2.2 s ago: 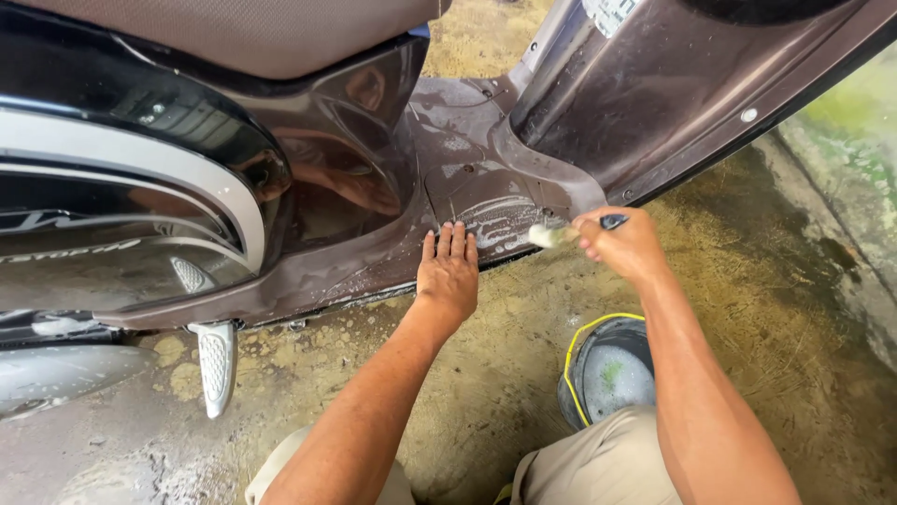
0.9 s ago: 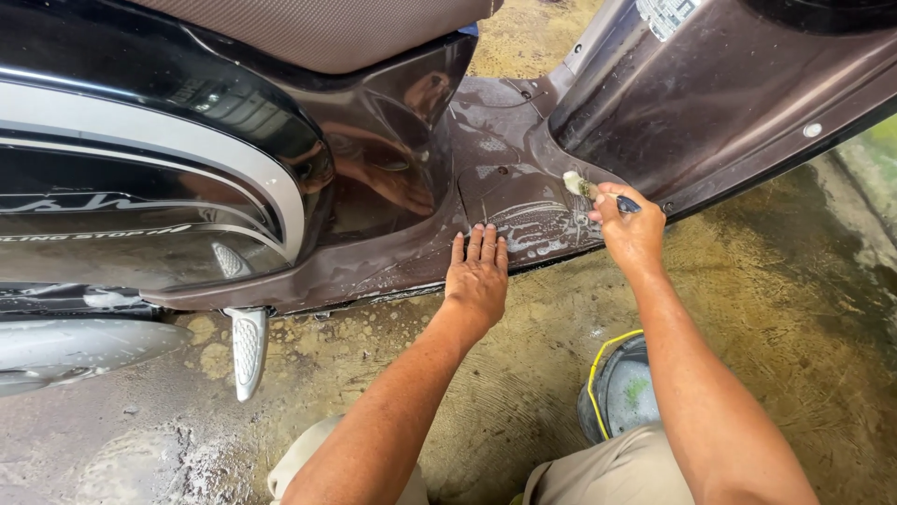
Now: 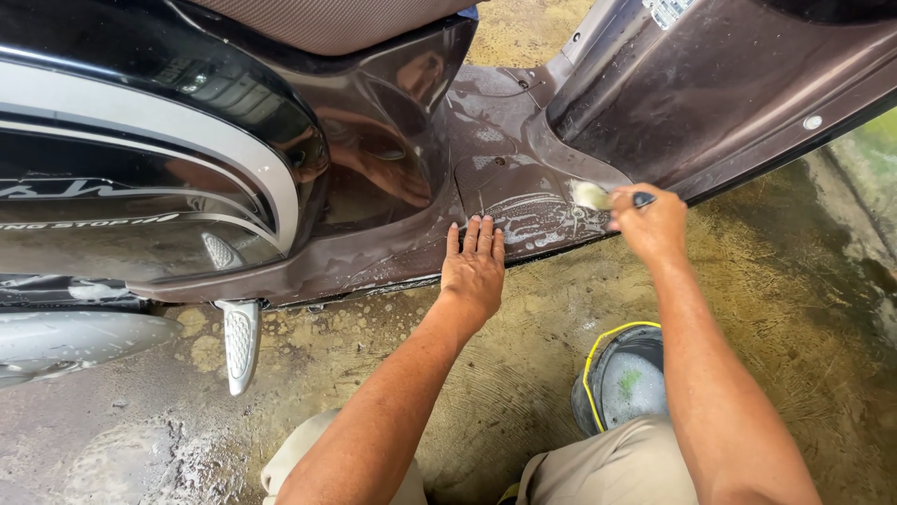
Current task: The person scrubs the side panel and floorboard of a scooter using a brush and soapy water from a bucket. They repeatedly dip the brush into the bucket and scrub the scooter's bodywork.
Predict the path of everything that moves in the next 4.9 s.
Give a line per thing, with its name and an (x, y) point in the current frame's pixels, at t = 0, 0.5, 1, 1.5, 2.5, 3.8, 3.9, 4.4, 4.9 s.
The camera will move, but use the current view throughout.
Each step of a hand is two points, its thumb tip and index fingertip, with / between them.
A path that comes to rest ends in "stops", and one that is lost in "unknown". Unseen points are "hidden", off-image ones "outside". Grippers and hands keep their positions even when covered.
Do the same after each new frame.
small paintbrush with dark handle: (612, 199) (626, 220) (629, 215) (600, 210) (557, 169) (534, 164) (508, 171) (514, 156) (554, 158)
left hand: (484, 282)/(493, 234) (482, 283)/(494, 236) (485, 284)/(494, 235) (515, 280)/(519, 233) (508, 269)/(508, 222) (497, 263)/(494, 220) stops
right hand: (617, 204)/(611, 198) (630, 216)/(620, 219) (634, 221)/(624, 215) (604, 211)/(599, 206) (555, 179)/(549, 169) (535, 163)/(531, 160) (515, 162)/(510, 162) (518, 155)/(514, 150) (552, 159)/(554, 158)

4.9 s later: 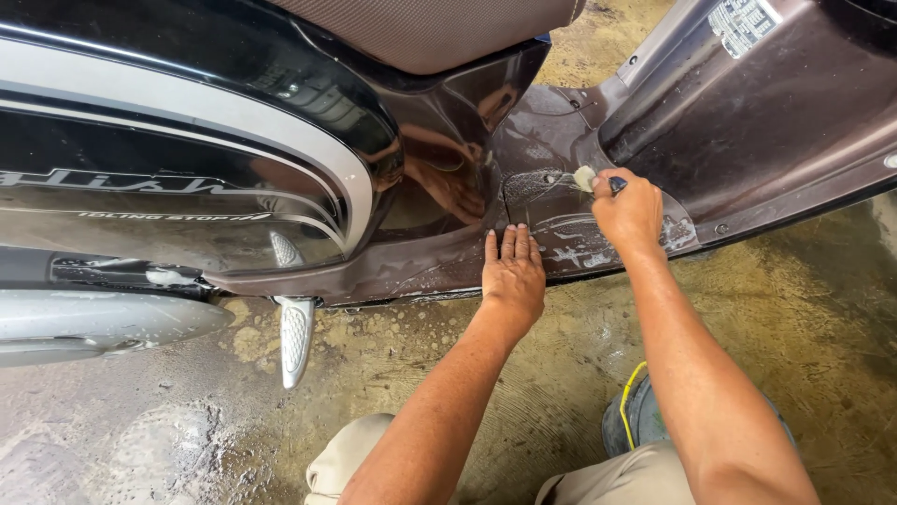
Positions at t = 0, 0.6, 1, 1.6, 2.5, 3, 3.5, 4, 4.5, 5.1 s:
small paintbrush with dark handle: (598, 182) (561, 200) (587, 217) (644, 223) (654, 247) (630, 251) (596, 225) (571, 186) (569, 221) (583, 209)
left hand: (529, 290)/(528, 241) (523, 286)/(523, 241) (518, 285)/(521, 242) (521, 289)/(517, 245) (527, 294)/(522, 248) (524, 294)/(518, 248) (530, 311)/(517, 261) stops
right hand: (597, 184)/(598, 182) (569, 188)/(565, 192) (597, 206)/(592, 208) (637, 230)/(629, 232) (662, 247)/(647, 248) (641, 245)/(630, 244) (603, 221)/(592, 222) (570, 194)/(566, 183) (580, 214)/(571, 227) (593, 201)/(585, 211)

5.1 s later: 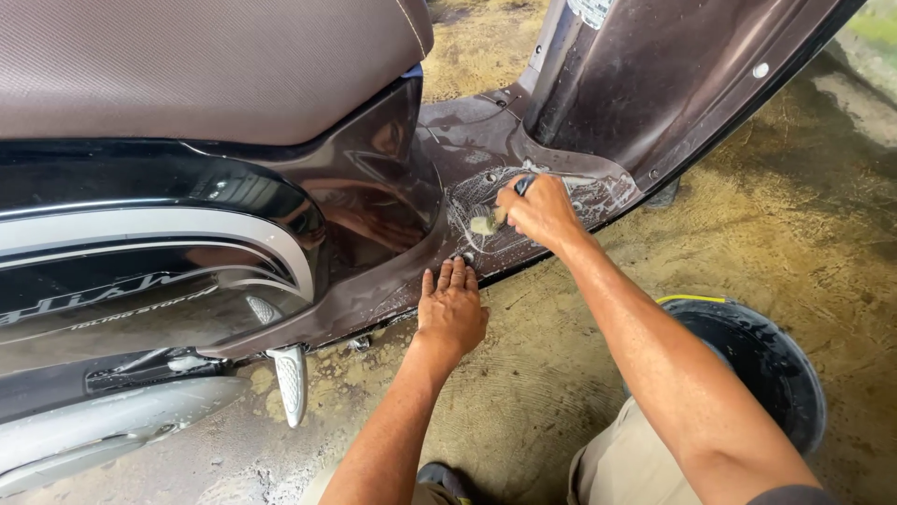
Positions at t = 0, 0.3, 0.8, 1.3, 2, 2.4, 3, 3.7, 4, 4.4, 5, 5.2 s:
small paintbrush with dark handle: (500, 209) (496, 196) (507, 196) (516, 209) (556, 195) (476, 229) (397, 267) (455, 229) (456, 241) (480, 237) (500, 202) (496, 211)
left hand: (487, 314)/(465, 272) (488, 315)/(466, 273) (488, 313)/(467, 270) (488, 315)/(466, 272) (490, 310)/(467, 268) (493, 333)/(469, 287) (499, 330)/(469, 286) (490, 327)/(465, 282) (461, 323)/(434, 297) (461, 315)/(436, 291) (470, 306)/(450, 283) (477, 300)/(462, 275)
right hand: (505, 199)/(504, 210) (500, 197)/(495, 195) (512, 194)/(505, 194) (520, 195)/(516, 208) (554, 188)/(553, 197) (480, 222)/(470, 233) (399, 259)/(394, 268) (461, 218)/(457, 231) (455, 232)/(454, 242) (486, 220)/(482, 233) (502, 200)/(496, 216) (502, 202)/(495, 214)

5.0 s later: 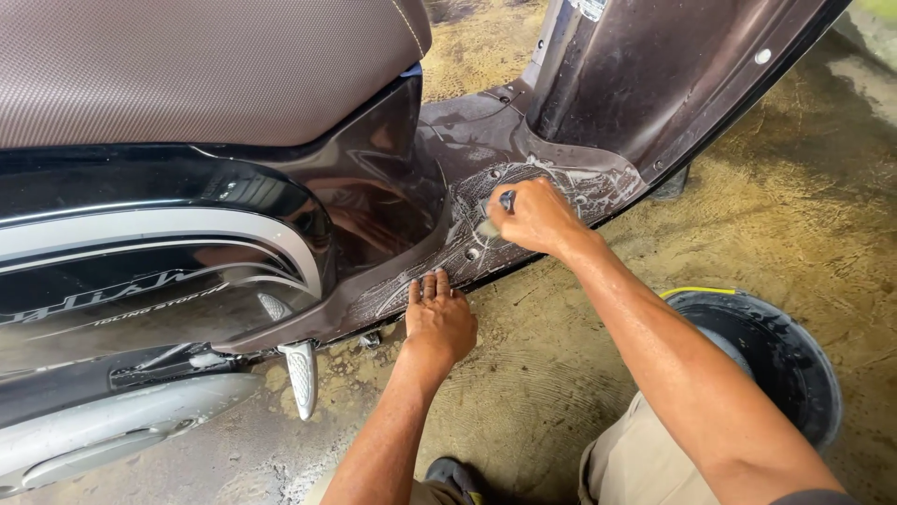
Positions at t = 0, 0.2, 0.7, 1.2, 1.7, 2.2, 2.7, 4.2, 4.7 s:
small paintbrush with dark handle: (496, 215) (493, 224) (541, 189) (576, 194) (564, 209) (492, 204) (491, 210) (520, 200) (543, 245)
left hand: (471, 319)/(451, 296) (477, 313)/(462, 288) (484, 304)/(469, 264) (487, 306)/(470, 268) (483, 304)/(469, 266) (484, 304)/(470, 267) (487, 298)/(470, 261) (495, 291)/(469, 256) (495, 282)/(474, 256)
right hand: (498, 214)/(493, 229) (498, 215)/(491, 227) (542, 186)/(537, 192) (575, 193)/(572, 197) (558, 206)/(569, 220) (493, 203)/(486, 201) (489, 200)/(487, 210) (522, 192)/(521, 194) (544, 237)/(539, 240)

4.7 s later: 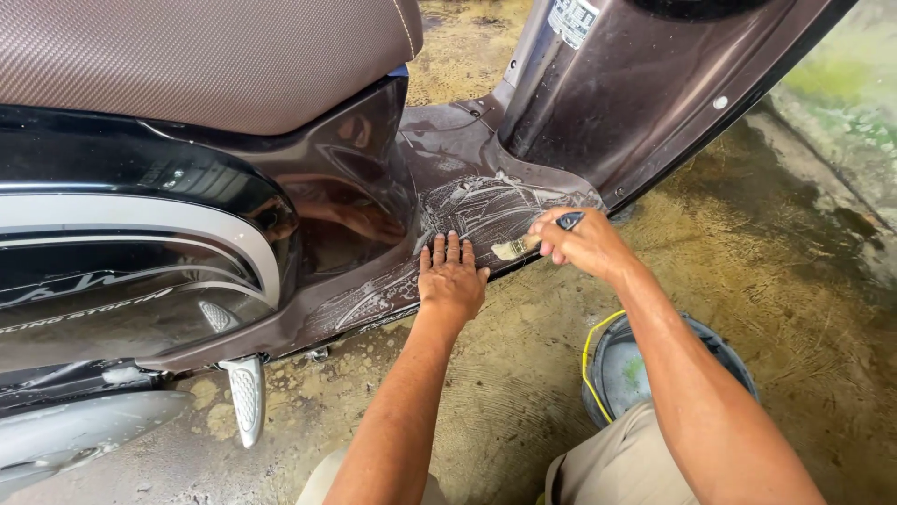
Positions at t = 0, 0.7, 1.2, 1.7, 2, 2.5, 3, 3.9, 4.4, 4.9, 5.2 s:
small paintbrush with dark handle: (537, 238) (552, 253) (511, 274) (527, 278) (566, 258) (586, 250) (616, 238) (549, 275) (538, 288) (538, 286) (600, 261)
left hand: (484, 271)/(463, 245) (479, 308)/(463, 266) (479, 302)/(454, 261) (477, 304)/(456, 259) (476, 307)/(460, 257) stops
right hand: (540, 230)/(533, 233) (555, 256)/(545, 251) (519, 285)/(506, 277) (529, 287)/(520, 278) (565, 267)/(556, 254) (584, 264)/(578, 250) (609, 243)/(611, 233) (550, 286)/(544, 273) (538, 294)/(529, 282) (540, 293)/(531, 283) (594, 268)/(596, 255)

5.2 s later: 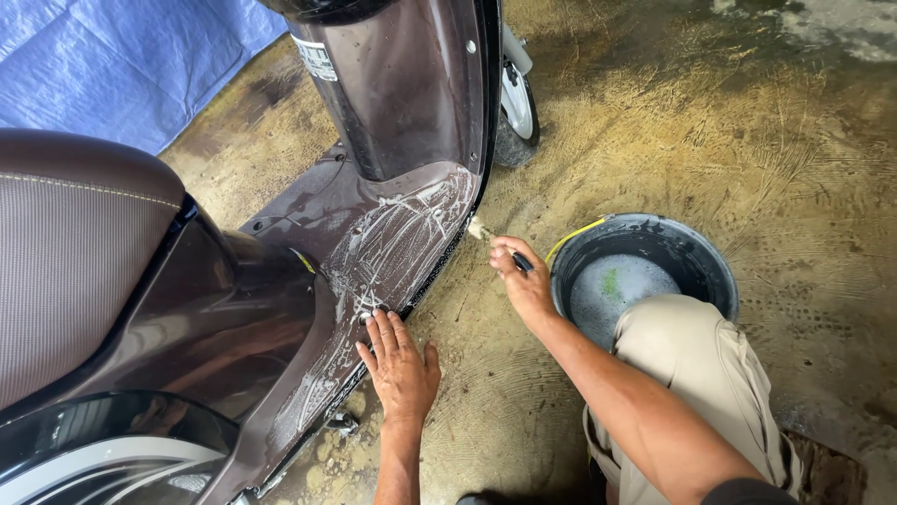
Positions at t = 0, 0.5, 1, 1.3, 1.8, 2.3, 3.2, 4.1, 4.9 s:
small paintbrush with dark handle: (499, 245) (489, 256) (489, 257) (483, 257) (458, 290) (454, 295) (434, 322) (439, 306) (454, 268)
left hand: (429, 346)/(389, 318) (428, 347)/(389, 319) (429, 347)/(390, 318) (430, 348)/(391, 317) (435, 348)/(394, 316) (432, 351)/(394, 318) (406, 375)/(360, 348) stops
right hand: (496, 256)/(493, 242) (485, 266)/(481, 258) (484, 268)/(481, 257) (486, 269)/(479, 258) (466, 304)/(455, 293) (464, 305)/(451, 295) (439, 334)/(427, 328) (444, 315)/(432, 308) (458, 280)/(447, 270)

